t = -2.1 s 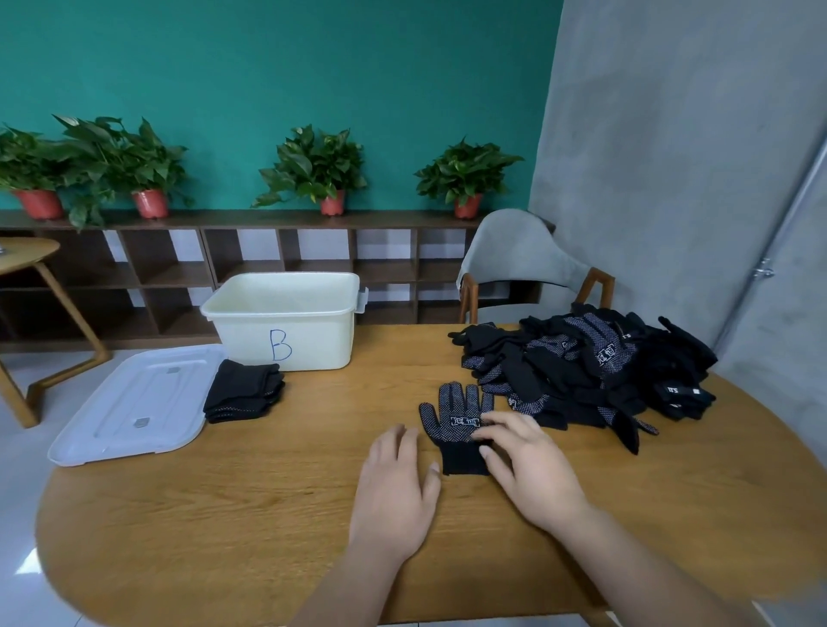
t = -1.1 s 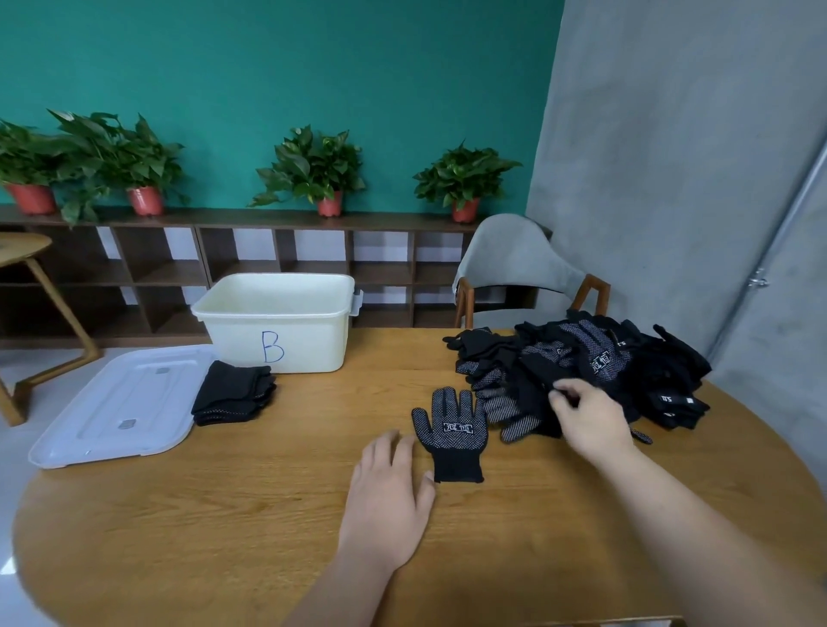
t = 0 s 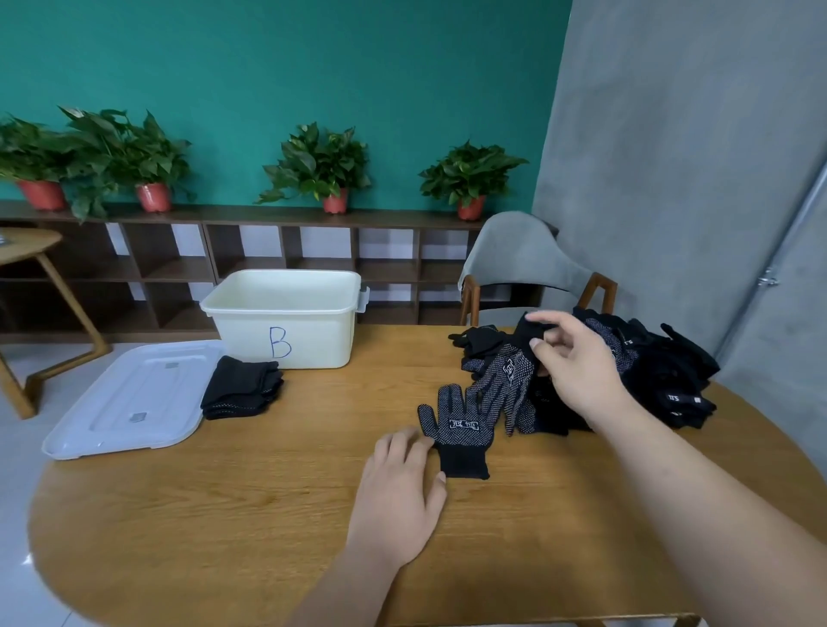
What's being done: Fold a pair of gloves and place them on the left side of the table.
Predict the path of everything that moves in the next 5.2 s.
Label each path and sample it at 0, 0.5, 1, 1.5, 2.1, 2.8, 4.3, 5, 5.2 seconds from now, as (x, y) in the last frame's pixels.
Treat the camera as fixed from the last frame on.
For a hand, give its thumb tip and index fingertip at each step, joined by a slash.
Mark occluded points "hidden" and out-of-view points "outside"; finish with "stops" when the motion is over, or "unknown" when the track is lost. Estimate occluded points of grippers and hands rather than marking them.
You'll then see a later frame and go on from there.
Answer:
black dotted work glove: (509, 378) (482, 377) (466, 344) (461, 427) (461, 427) hidden (427, 358) (424, 474) (435, 490)
black dotted work glove: hidden hidden hidden (525, 407) (560, 412) (399, 355) (351, 427) (347, 449) (349, 451)
left hand: (440, 469)/(431, 435) (429, 460)/(422, 433) (425, 456)/(417, 430) (436, 468)/(426, 436) (434, 465)/(425, 437) (326, 442)/(331, 422) (386, 471)/(372, 438) (396, 479)/(380, 435) (401, 486)/(388, 442)
right hand: (534, 341)/(527, 319) (503, 341)/(512, 333) (465, 353)/(466, 341) (516, 437)/(518, 411) (555, 440)/(547, 423) (401, 353)/(399, 333) (456, 358)/(453, 353) (431, 501)/(426, 457) (436, 516)/(433, 469)

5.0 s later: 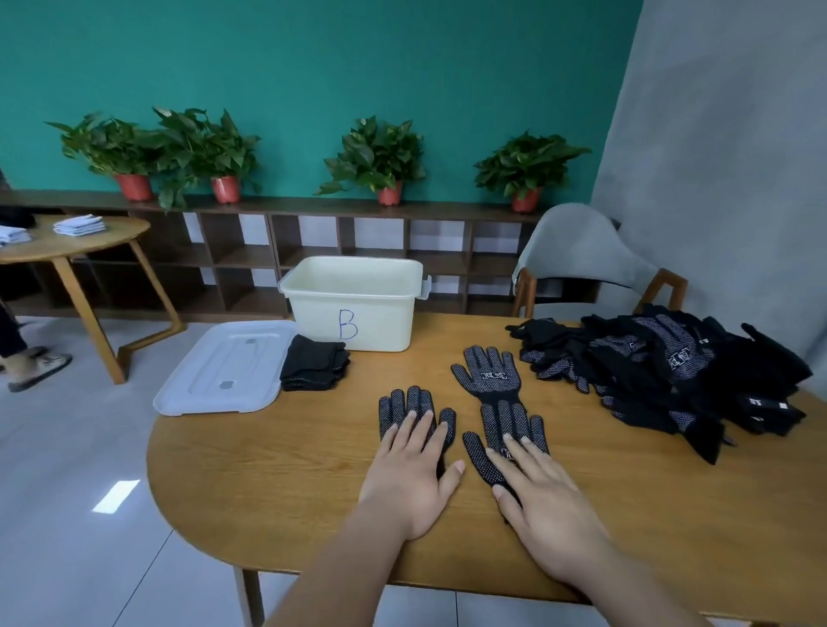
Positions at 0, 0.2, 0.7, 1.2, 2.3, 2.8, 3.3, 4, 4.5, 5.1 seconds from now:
black dotted work glove: (509, 446) (525, 459) (550, 480) (614, 619) (614, 619) (614, 619) (614, 619) (614, 619) (558, 525) (526, 501)
black dotted work glove: (415, 425) (417, 427) (427, 455) (433, 468) (477, 493) (537, 486) (591, 390) (541, 488) (541, 487) (527, 498)
left hand: (462, 457)/(445, 415) (466, 464)/(452, 423) (490, 512)/(471, 452) (483, 513)/(480, 476) (487, 487)/(485, 482) (482, 492)/(473, 466) (512, 512)/(496, 468) (532, 532)/(498, 474) (531, 533)/(498, 473) (519, 522)/(512, 501)
right hand: (496, 481)/(490, 439) (503, 494)/(498, 451) (514, 489)/(511, 440) (514, 503)/(507, 491) (518, 512)/(522, 502) (568, 430)/(550, 419) (616, 373)/(601, 359) (560, 531)/(540, 521) (556, 552)/(536, 540) (511, 461)/(508, 427)

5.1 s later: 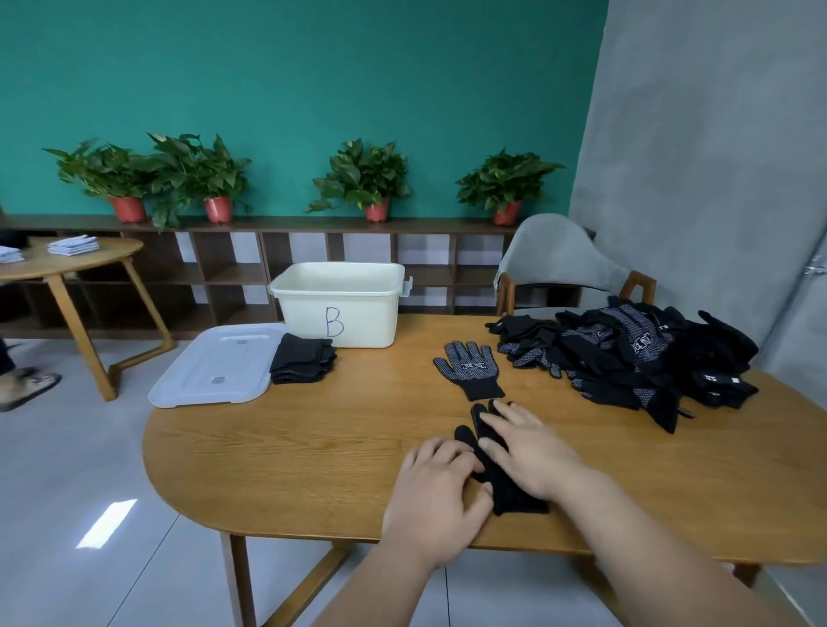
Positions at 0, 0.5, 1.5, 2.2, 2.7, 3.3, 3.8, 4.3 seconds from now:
black dotted work glove: (499, 463) (499, 463) (482, 447) (497, 453) (507, 467) (503, 464) (419, 410) (382, 371)
black dotted work glove: (499, 460) (499, 460) (482, 444) (497, 451) (507, 464) (503, 461) (419, 407) (382, 368)
left hand: (489, 480)/(485, 467) (479, 475)/(471, 445) (452, 479)/(473, 457) (469, 465)/(466, 443) (472, 476)/(477, 464) (502, 507)/(505, 472) (443, 447)/(431, 425) (404, 400)/(383, 381)
right hand: (484, 434)/(482, 406) (510, 457)/(504, 439) (497, 493)/(497, 483) (519, 463)/(517, 459) (520, 464)/(533, 428) (529, 443)/(524, 421) (514, 450)/(523, 432) (505, 453)/(511, 427)

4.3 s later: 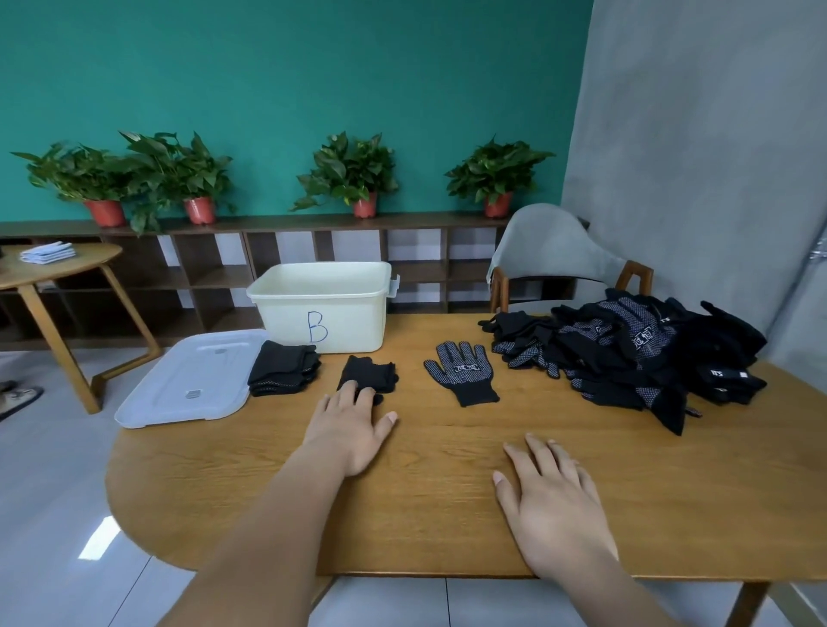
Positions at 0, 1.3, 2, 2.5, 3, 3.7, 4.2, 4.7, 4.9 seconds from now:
black dotted work glove: (465, 372) (483, 380) (489, 397) (459, 411) (423, 417) (425, 440) (420, 452) stops
black dotted work glove: (660, 403) (660, 403) (656, 389) (537, 344) (530, 427) (497, 435) (502, 430) stops
left hand: (393, 409)/(370, 388) (503, 443)/(491, 415) (505, 467)/(495, 429) (457, 470)/(455, 439) (422, 479)/(420, 446) (437, 481)/(435, 459) (439, 482)/(437, 450) (452, 490)/(448, 454) (456, 498)/(446, 451)
right hand: (502, 466)/(508, 435) (551, 451)/(554, 423) (645, 412)/(646, 385) (572, 313)/(549, 302) (564, 470)/(571, 464) (492, 446)/(497, 413) (472, 453)/(480, 412) (481, 464)/(478, 434) (507, 463)/(509, 452)

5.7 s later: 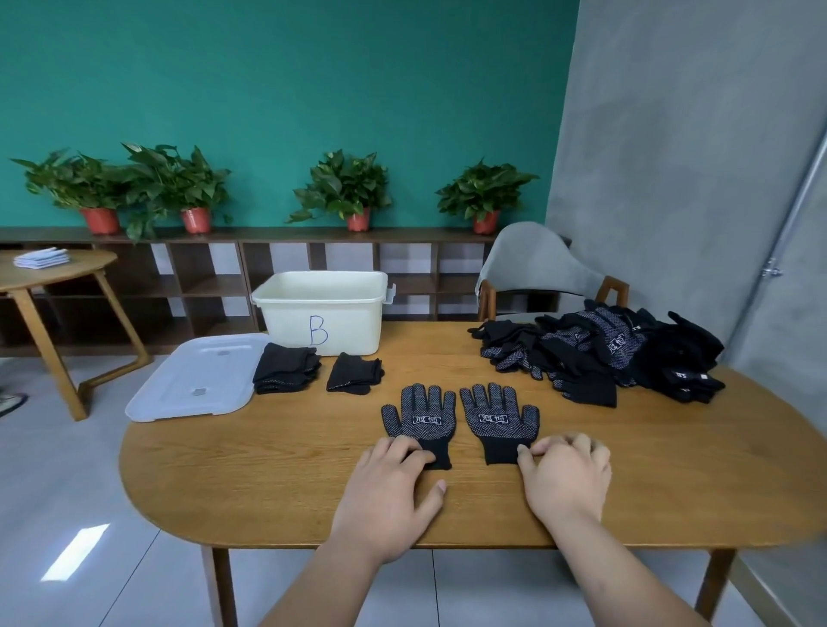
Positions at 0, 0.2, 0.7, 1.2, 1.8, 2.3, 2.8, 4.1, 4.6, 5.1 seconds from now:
black dotted work glove: (424, 423) (424, 423) (424, 423) (424, 423) (424, 423) (424, 423) (431, 429) (444, 439) (444, 439) (455, 451)
black dotted work glove: (498, 421) (497, 423) (501, 426) (507, 427) (489, 377) (445, 420) (439, 425) (444, 436) (444, 436) (455, 449)
left hand: (444, 475)/(435, 448) (443, 475)/(434, 447) (444, 478)/(435, 449) (442, 475)/(436, 448) (446, 484)/(442, 456) (445, 480)/(441, 457) (442, 478)/(439, 460) (438, 475)/(430, 444) (451, 481)/(436, 444) (457, 501)/(450, 476)
right hand: (521, 446)/(532, 454) (529, 444)/(531, 453) (512, 450)/(532, 433) (542, 433)/(541, 396) (506, 328)/(488, 298) (464, 449)/(446, 441) (464, 473)/(446, 460) (428, 428)/(426, 402) (471, 461)/(465, 444) (474, 480)/(469, 468)

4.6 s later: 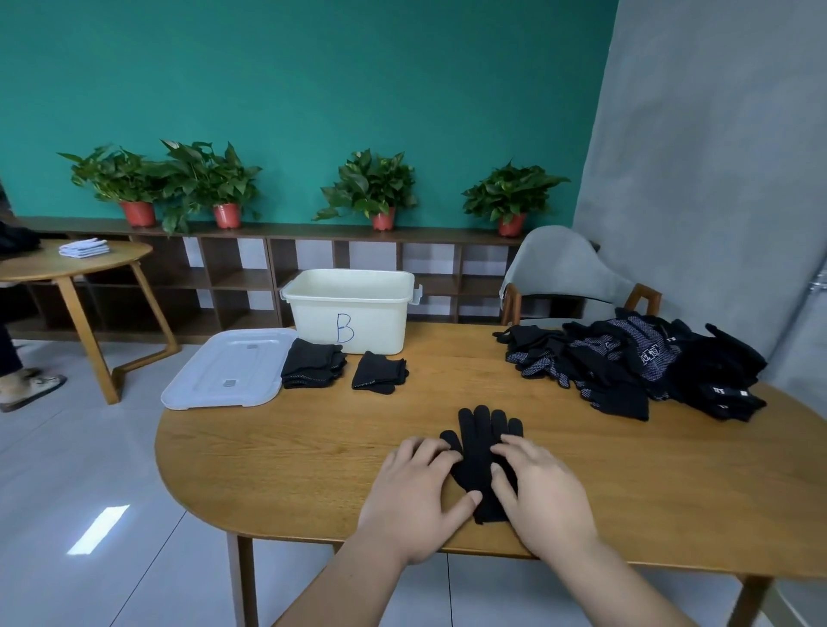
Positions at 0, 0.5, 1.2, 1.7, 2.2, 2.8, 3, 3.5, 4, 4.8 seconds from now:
black dotted work glove: (483, 459) (484, 458) (486, 453) (484, 457) (502, 468) (504, 466) (492, 465) (494, 465) (455, 452) (429, 432)
black dotted work glove: (483, 456) (484, 455) (486, 450) (484, 454) (502, 465) (504, 464) (492, 463) (494, 463) (455, 449) (429, 430)
left hand: (478, 487)/(462, 449) (484, 508)/(476, 482) (462, 488)/(464, 476) (465, 481)/(469, 469) (466, 488)/(468, 448) (476, 498)/(478, 461) (483, 513)/(486, 466) (486, 506)/(488, 469) (415, 451)/(417, 436) (401, 428)/(402, 411)
right hand: (497, 468)/(491, 451) (501, 487)/(496, 475) (497, 500)/(496, 491) (492, 505)/(492, 473) (522, 463)/(533, 446) (522, 451)/(537, 428) (503, 457)/(510, 427) (523, 460)/(506, 443) (477, 474)/(470, 441) (463, 439)/(444, 418)

